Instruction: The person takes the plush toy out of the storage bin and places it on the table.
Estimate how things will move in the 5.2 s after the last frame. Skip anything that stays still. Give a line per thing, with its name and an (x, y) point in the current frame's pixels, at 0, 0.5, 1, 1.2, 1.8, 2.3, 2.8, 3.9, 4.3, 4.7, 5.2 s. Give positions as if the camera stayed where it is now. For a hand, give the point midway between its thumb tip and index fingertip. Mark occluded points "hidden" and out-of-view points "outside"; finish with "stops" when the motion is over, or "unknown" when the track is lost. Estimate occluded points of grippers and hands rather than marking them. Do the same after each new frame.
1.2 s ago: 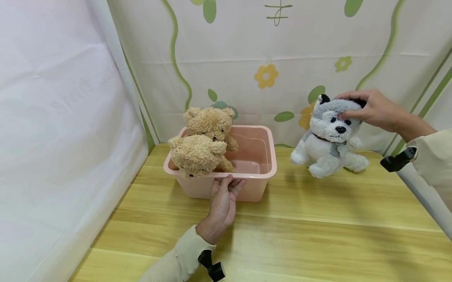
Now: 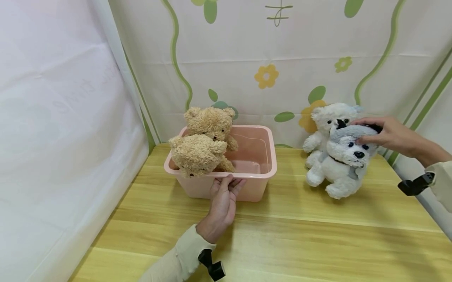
right hand: (357, 132) (356, 141) (355, 142) (354, 141) (353, 141) (348, 138) (322, 122) (252, 127) (244, 131) (231, 138) (215, 145)

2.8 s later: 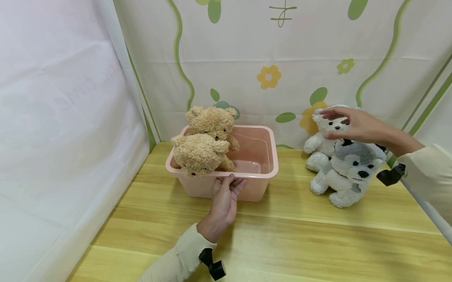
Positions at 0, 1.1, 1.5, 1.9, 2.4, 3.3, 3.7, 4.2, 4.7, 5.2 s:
right hand: (324, 124) (255, 127) (246, 131) (234, 138) (217, 145) (196, 149) (193, 149) (193, 151) (195, 151) (198, 148)

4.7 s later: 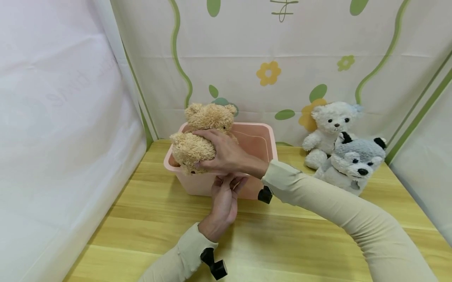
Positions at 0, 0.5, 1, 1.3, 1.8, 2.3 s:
tan teddy bear: (194, 154) (196, 153) (201, 151) (205, 149) (209, 144) (213, 137)
right hand: (193, 149) (197, 147) (201, 137) (204, 131) (208, 121) (212, 110)

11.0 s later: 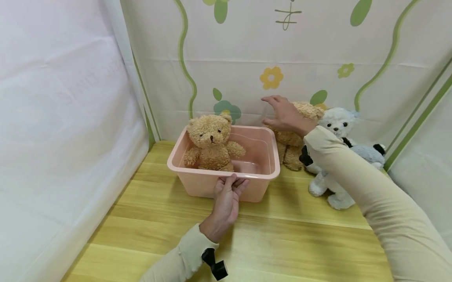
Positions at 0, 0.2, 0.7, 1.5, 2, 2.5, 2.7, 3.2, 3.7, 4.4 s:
right hand: (263, 109) (258, 110) (244, 112) (223, 109) (213, 111) (207, 116) (206, 119) (207, 123) (209, 127) (208, 132)

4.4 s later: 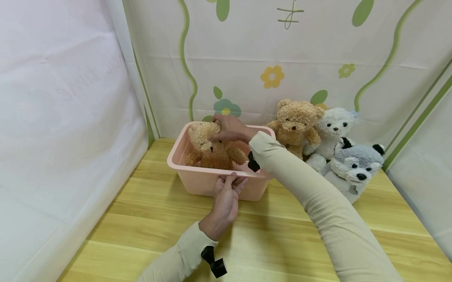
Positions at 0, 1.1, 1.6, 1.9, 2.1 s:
tan teddy bear: (213, 150) (216, 148) (214, 143) (215, 140) (216, 138)
right hand: (209, 131) (212, 125) (210, 121) (211, 115) (212, 113)

